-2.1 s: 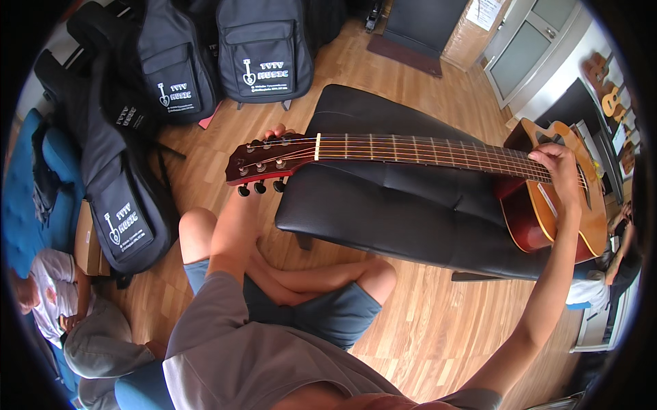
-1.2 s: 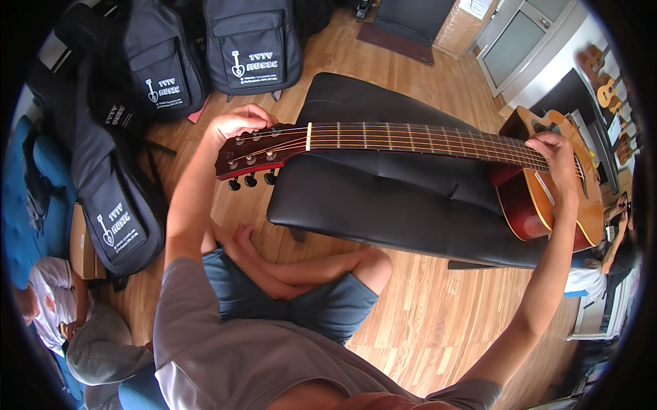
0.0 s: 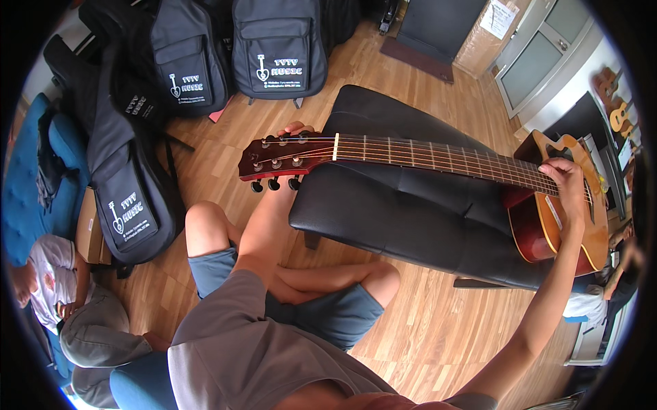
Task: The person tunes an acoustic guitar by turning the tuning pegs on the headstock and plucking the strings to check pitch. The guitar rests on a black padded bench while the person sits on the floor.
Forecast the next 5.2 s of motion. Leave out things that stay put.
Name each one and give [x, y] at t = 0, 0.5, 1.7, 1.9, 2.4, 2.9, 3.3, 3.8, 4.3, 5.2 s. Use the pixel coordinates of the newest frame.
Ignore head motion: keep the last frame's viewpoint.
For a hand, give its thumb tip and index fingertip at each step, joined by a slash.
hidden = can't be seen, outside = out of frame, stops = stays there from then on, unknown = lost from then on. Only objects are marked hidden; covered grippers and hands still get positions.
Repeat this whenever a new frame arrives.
acoustic guitar: [541, 181] [535, 180] [547, 183] [548, 185] [548, 184] [549, 180] [535, 176] [527, 172] [508, 162] [544, 181]
left hand: [281, 131]/[284, 131] [291, 133]/[300, 135] [280, 136]/[287, 135] [279, 135]/[289, 136] [278, 130]/[283, 132] [270, 134]/[275, 132] [282, 134]/[283, 138] [284, 134]/[297, 133] [289, 146]/[296, 140] [262, 127]/[268, 129]
right hand: [544, 167]/[545, 169] [545, 168]/[546, 170] [538, 165]/[542, 167] [539, 166]/[542, 168] [539, 164]/[543, 167] [541, 166]/[546, 167] [545, 170]/[548, 171] [552, 175]/[553, 173] [558, 176]/[557, 175] [539, 166]/[544, 167]

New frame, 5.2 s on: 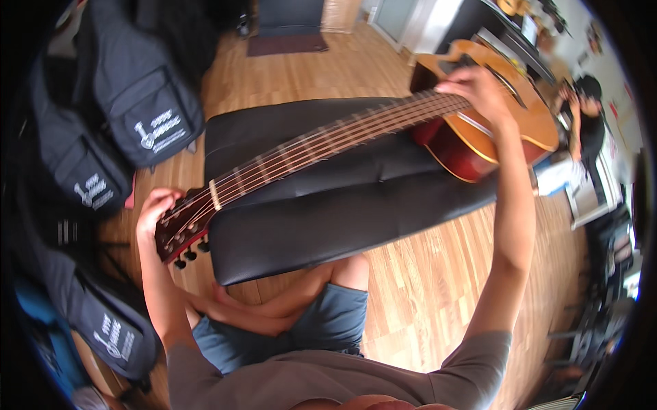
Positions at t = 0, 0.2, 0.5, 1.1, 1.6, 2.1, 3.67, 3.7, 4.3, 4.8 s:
acoustic guitar: [452, 102] [456, 102] [449, 100] [453, 102] [454, 103] [445, 107] [434, 106] [433, 105] [418, 106] [429, 106]
left hand: [166, 198]/[172, 196] [166, 195]/[168, 191] [162, 194]/[167, 190] [167, 195]/[171, 188] [182, 196]/[190, 191] [189, 194]/[197, 188] [190, 193]/[197, 194] [189, 192]/[198, 191] [190, 207]/[194, 199] [181, 185]/[204, 178]
right hand: [440, 89]/[447, 86] [440, 89]/[445, 87] [437, 88]/[442, 85] [437, 90]/[442, 85] [444, 87]/[448, 90] [448, 87]/[450, 88] [456, 89]/[456, 84] stops

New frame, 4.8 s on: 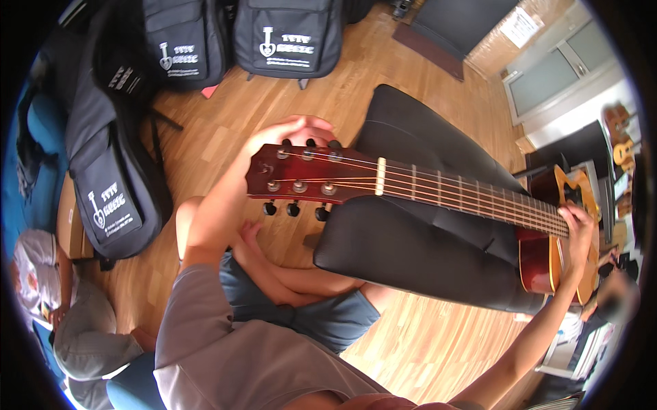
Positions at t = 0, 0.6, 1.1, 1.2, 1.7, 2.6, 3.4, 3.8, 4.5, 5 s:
left hand: [304, 119]/[327, 127] [226, 133]/[237, 135] [224, 133]/[231, 134] [227, 133]/[232, 132] [227, 134]/[232, 134] [229, 139]/[236, 139] [229, 139]/[236, 140] [247, 129]/[248, 130] [243, 148]/[237, 147] [239, 128]/[238, 133]
right hand: [564, 212]/[565, 210] [558, 207]/[559, 205] [568, 209]/[567, 209] [568, 209]/[567, 209] [567, 209]/[568, 208] [564, 206]/[565, 208] [565, 203]/[565, 205] [570, 199]/[568, 207] [566, 208]/[568, 211] [567, 204]/[568, 205]

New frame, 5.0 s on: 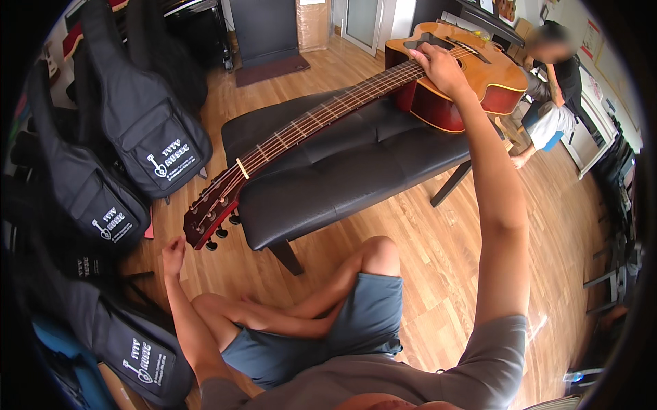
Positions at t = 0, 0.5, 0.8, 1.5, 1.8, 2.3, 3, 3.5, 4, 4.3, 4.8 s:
acoustic guitar: [418, 69] [419, 69] [413, 68] [419, 67] [420, 69] [421, 71] [423, 71] [417, 72] [401, 79] [414, 68] [414, 68]
left hand: [183, 237]/[186, 241] [192, 221]/[195, 220] [194, 228]/[196, 226] [186, 230]/[187, 229] [183, 232]/[183, 231] [187, 235]/[189, 236] [191, 223]/[193, 226] [193, 222]/[195, 226] [194, 221]/[197, 226] [196, 220]/[198, 226] [193, 228]/[195, 232]

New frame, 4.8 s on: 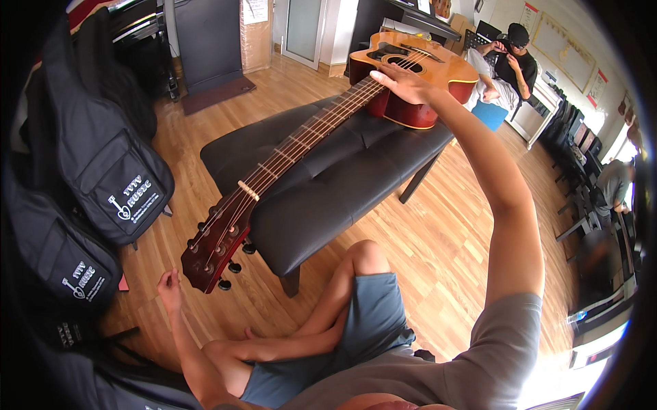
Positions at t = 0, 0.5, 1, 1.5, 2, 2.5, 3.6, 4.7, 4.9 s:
left hand: [174, 270]/[176, 274] [157, 292]/[161, 289] [151, 304]/[152, 303] [156, 295]/[156, 295] [158, 288]/[160, 290] stops
right hand: [372, 75]/[382, 63] [397, 54]/[406, 50] [396, 42]/[409, 46] [399, 51]/[411, 50] [392, 55]/[406, 55] [361, 79]/[378, 67] [381, 77]/[382, 68] [393, 59]/[400, 60] [385, 76]/[392, 65]

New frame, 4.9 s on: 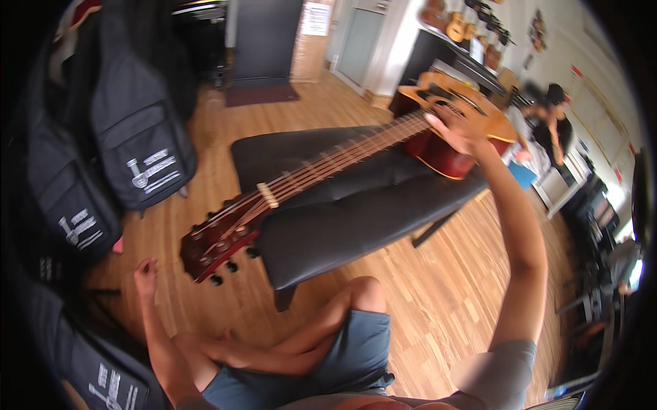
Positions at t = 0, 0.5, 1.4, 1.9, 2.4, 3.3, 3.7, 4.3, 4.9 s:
acoustic guitar: [423, 121] [423, 121] [419, 123] [419, 124] [425, 121] [446, 117] [438, 113] [429, 118] [436, 117]
left hand: [155, 257]/[158, 260] [160, 253]/[162, 258] [201, 203]/[220, 205] [197, 197]/[225, 208] [250, 223]/[259, 188] [431, 147]/[431, 118] [435, 130]/[431, 110] [424, 128]/[425, 113] [404, 138]/[401, 118]
right hand: [432, 116]/[439, 106] [394, 147]/[388, 124] [432, 102]/[439, 107] [434, 104]/[439, 106] [427, 109]/[437, 113] [435, 112]/[440, 102] [446, 105]/[446, 97] [439, 107]/[438, 102] [438, 108]/[436, 103]

